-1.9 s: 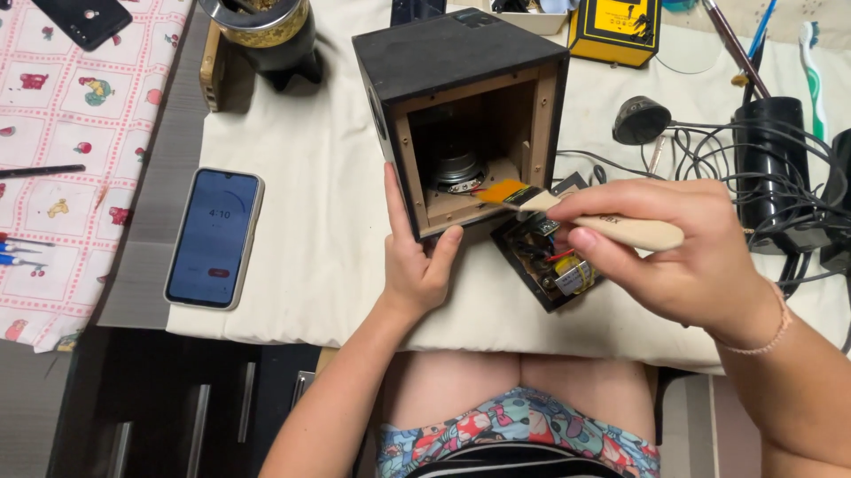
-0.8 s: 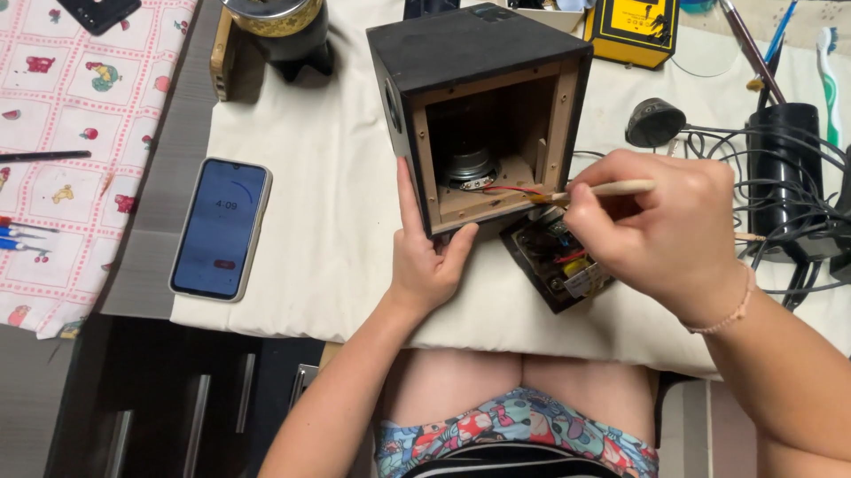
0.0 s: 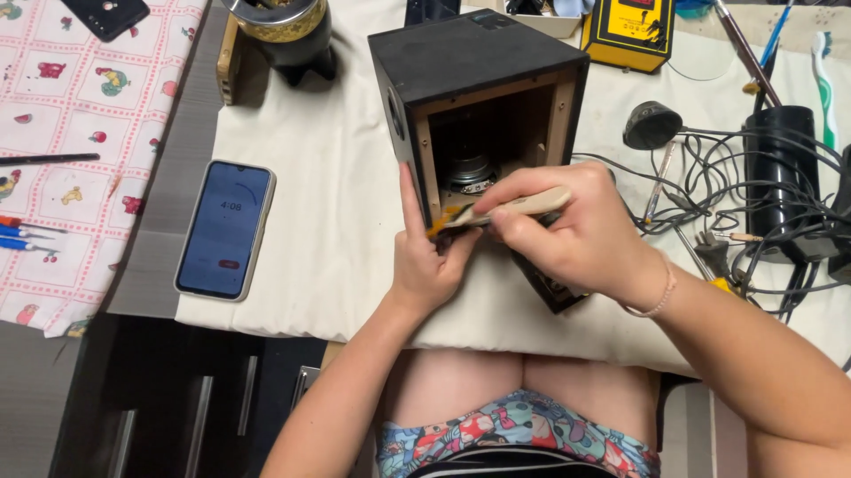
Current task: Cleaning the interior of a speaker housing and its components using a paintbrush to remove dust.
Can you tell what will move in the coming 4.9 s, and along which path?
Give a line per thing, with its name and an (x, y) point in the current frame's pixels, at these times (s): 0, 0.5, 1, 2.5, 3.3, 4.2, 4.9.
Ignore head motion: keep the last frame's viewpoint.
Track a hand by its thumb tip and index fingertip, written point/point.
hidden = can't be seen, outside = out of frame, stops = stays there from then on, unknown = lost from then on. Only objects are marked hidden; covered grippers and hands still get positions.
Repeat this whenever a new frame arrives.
wooden paintbrush with orange bristles: (497, 211) (563, 196) (509, 204) (537, 156) (502, 127) (491, 105) hidden
black wooden speaker housing: (479, 122) (483, 125) (476, 121) (471, 122) (463, 120) (458, 121) (452, 115)
left hand: (474, 230)/(398, 170) (482, 235)/(405, 176) (478, 233)/(399, 173) (468, 225)/(397, 163) (452, 221)/(396, 157) stops
right hand: (498, 209)/(478, 214) (556, 201)/(577, 211) (508, 188)/(501, 203) (560, 166)/(545, 136) (524, 154)/(514, 117) (542, 146)/(514, 120) (501, 107)/(485, 114)

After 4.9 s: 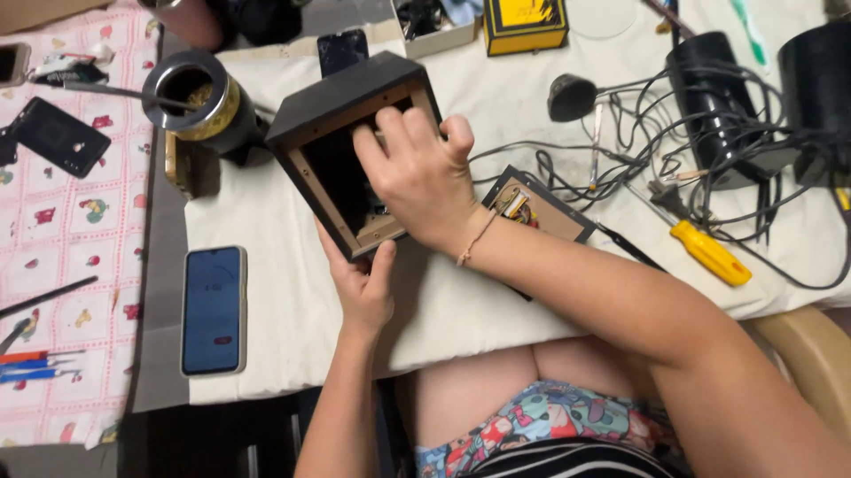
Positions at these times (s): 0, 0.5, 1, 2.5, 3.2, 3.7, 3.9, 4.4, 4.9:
wooden paintbrush with orange bristles: hidden hidden (361, 136) (361, 140) (386, 133) (412, 142) (442, 159) (383, 171) (361, 195)
black wooden speaker housing: (359, 151) (360, 153) (366, 152) (385, 154) (394, 152) (371, 154) (376, 153) stops
left hand: (394, 244)/(320, 203) (394, 242)/(319, 203) (392, 239)/(318, 202) (387, 242)/(320, 201) (388, 241)/(326, 196) (377, 242)/(318, 204) (385, 241)/(323, 205) (392, 243)/(322, 208) (394, 246)/(324, 208)
right hand: (383, 136)/(371, 147) (375, 129)/(376, 152) (384, 142)/(389, 148) (388, 143)/(381, 132) (441, 126)/(427, 141) (461, 112)/(452, 135) (475, 162)/(468, 169) (405, 196)/(399, 195) (355, 197)/(353, 196)

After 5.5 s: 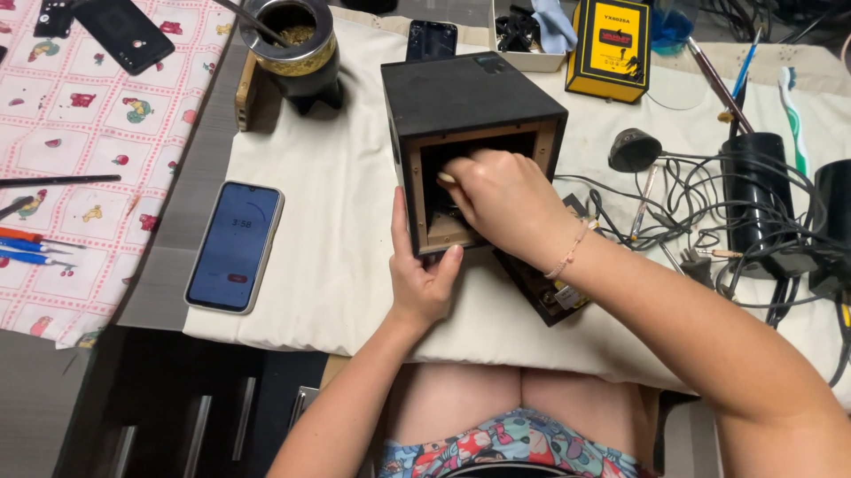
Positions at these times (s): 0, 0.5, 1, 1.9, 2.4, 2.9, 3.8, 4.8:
wooden paintbrush with orange bristles: (445, 178) hidden hidden hidden (488, 198) hidden hidden (439, 205)
right hand: (452, 181)/(456, 185) (460, 180)/(468, 192) (487, 178)/(488, 194) (520, 188)/(528, 192) (526, 186)/(527, 192) (495, 173)/(501, 188) (449, 188)/(451, 196) (440, 209)/(468, 215)

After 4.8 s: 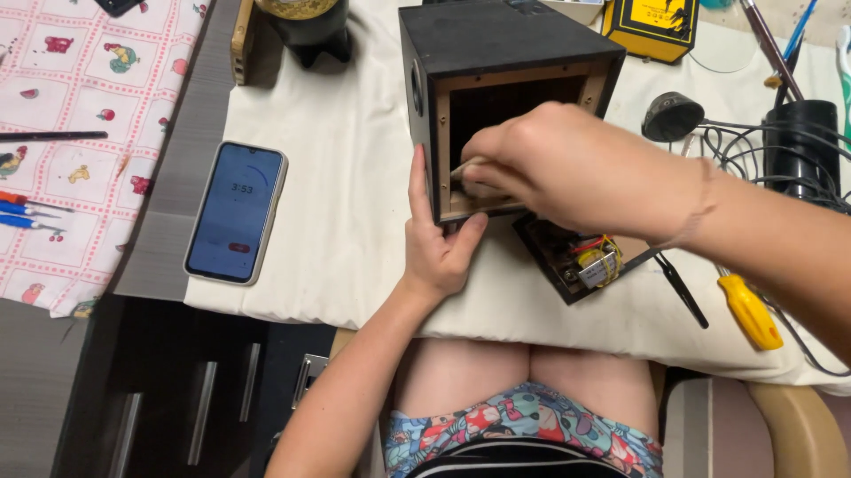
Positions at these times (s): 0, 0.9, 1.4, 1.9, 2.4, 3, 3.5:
wooden paintbrush with orange bristles: (464, 171) hidden hidden (523, 154) (496, 137) (529, 126) (493, 175)
right hand: (466, 176)/(496, 184) (519, 142)/(514, 151) (567, 150)/(565, 161) (533, 132)/(569, 167) (508, 118)/(536, 142) (550, 105)/(573, 117) (515, 154)/(514, 163)

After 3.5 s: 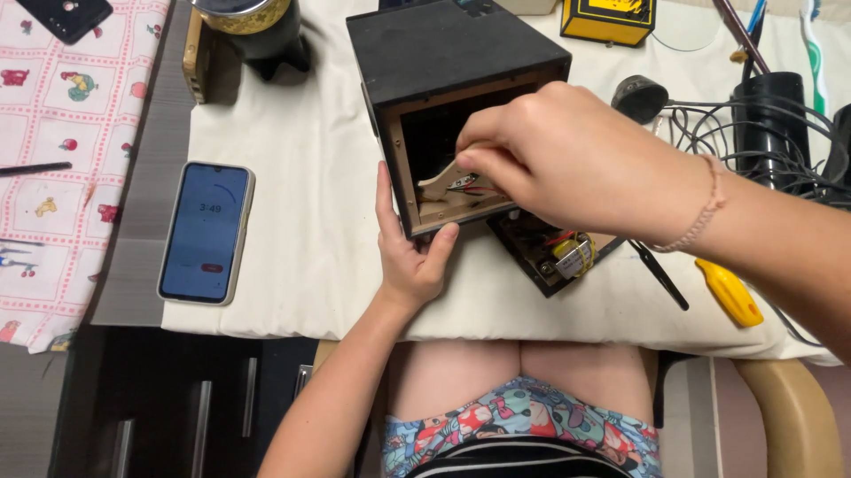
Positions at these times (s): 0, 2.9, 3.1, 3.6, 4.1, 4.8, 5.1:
wooden paintbrush with orange bristles: (444, 181) hidden (630, 342) (496, 161) (519, 151) (570, 145) (575, 150)
left hand: (449, 225)/(377, 169) (450, 235)/(383, 176) (458, 226)/(388, 168) (454, 230)/(382, 169) (456, 220)/(378, 154) (454, 216)/(375, 151) (453, 220)/(375, 158)
right hand: (462, 159)/(466, 166) (679, 396)/(702, 381) (653, 358)/(689, 343) (537, 204)/(516, 169) (561, 186)/(540, 160) (592, 217)/(585, 173) (597, 169)/(582, 157)

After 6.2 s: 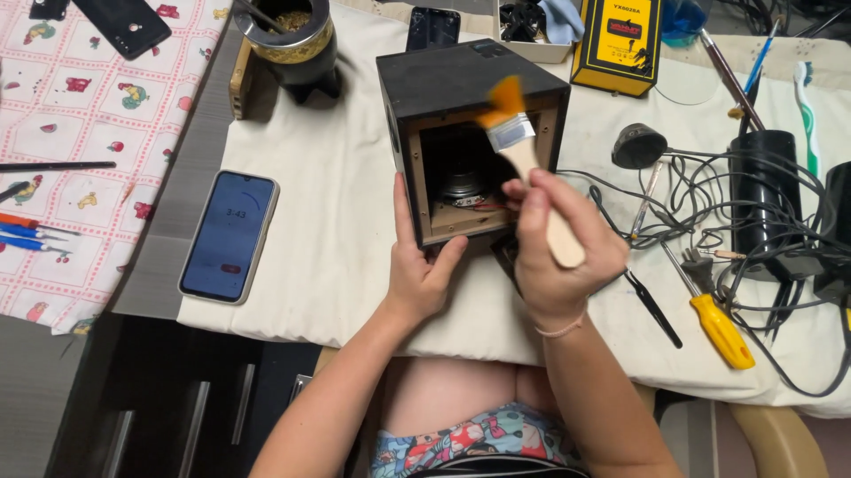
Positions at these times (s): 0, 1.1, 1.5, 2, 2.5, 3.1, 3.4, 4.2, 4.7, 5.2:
wooden paintbrush with orange bristles: (532, 174) (482, 215) (492, 220) (476, 217) (551, 206) (495, 162) (475, 145) (479, 132) (466, 142) (493, 149)
black wooden speaker housing: (472, 139) (471, 141) (473, 142) (473, 143) (478, 144) (468, 143) (465, 143) (456, 146) (442, 143) (451, 141)
left hand: (458, 239)/(392, 178) (455, 240)/(391, 178) (470, 244)/(395, 178) (473, 244)/(395, 179) (476, 248)/(401, 184) (469, 245)/(394, 182) (453, 239)/(388, 178) (449, 243)/(395, 186) (433, 240)/(418, 200) (443, 236)/(391, 183)
right hand: (535, 189)/(533, 171) (492, 216)/(464, 213) (479, 219)/(501, 215) (466, 204)/(478, 217) (547, 200)/(564, 211) (507, 174)/(495, 170) (484, 148)/(470, 155) (487, 144)/(468, 135) (454, 160)/(453, 146) (487, 177)/(476, 151)

